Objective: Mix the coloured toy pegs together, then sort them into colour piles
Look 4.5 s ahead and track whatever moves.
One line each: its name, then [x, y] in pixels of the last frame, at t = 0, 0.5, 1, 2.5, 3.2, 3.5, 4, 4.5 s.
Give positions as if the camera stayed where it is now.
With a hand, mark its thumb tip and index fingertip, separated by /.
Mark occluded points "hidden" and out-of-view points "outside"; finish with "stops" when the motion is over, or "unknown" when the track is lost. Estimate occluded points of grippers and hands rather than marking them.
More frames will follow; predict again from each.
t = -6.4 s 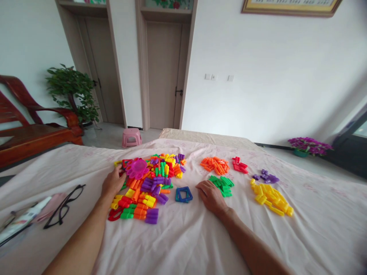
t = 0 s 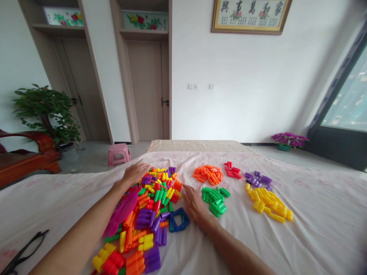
heap of mixed-colour toy pegs: hidden [150, 210] [157, 208] [146, 218] [152, 210] [152, 208] [150, 204] [149, 205]
right hand: [184, 192]/[181, 186] [183, 191]/[182, 182] [184, 191]/[177, 188] [183, 199]/[180, 188] [187, 196]/[182, 191] [187, 199]/[182, 198] [187, 205]/[184, 199] [186, 205]/[181, 200]

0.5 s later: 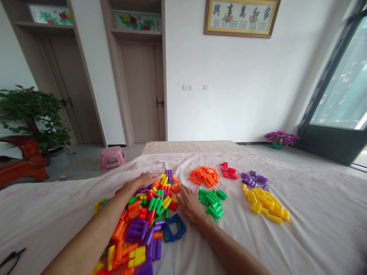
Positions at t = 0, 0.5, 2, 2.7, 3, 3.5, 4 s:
heap of mixed-colour toy pegs: [143, 218] [150, 215] [139, 227] [145, 218] [145, 216] [143, 212] [142, 213]
left hand: [159, 179]/[158, 177] [175, 175]/[172, 171] [108, 260]/[108, 232] outside/[179, 251] [172, 261]/[178, 230] [162, 218]/[164, 212] [167, 222]/[168, 210]
right hand: [178, 196]/[177, 186] [179, 196]/[172, 193] [178, 204]/[175, 192] [182, 201]/[177, 196] [182, 204]/[177, 203] [181, 212]/[179, 204] [180, 211]/[176, 207]

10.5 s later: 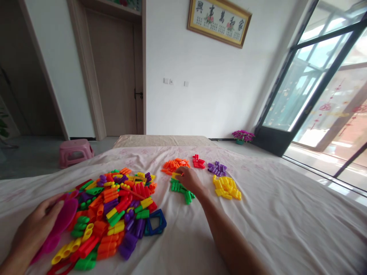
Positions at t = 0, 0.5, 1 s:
yellow toy peg: [175, 176] [211, 181] [210, 179]
right hand: [179, 177]/[177, 176] [210, 170]/[209, 171] [156, 200]/[153, 197]

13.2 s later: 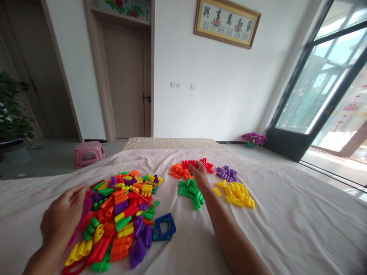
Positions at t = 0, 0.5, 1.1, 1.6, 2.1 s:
pink plastic toy plate: [84, 214] [81, 215] [78, 216] stops
row of red toy pegs: [189, 164] [207, 160] [203, 164] stops
green toy peg: [157, 204] [157, 204] [157, 204] [157, 203] [175, 188]
right hand: [189, 165]/[190, 166] [207, 163]/[212, 156] [184, 172]/[181, 167] [159, 207]/[155, 204] [180, 188]/[178, 188]

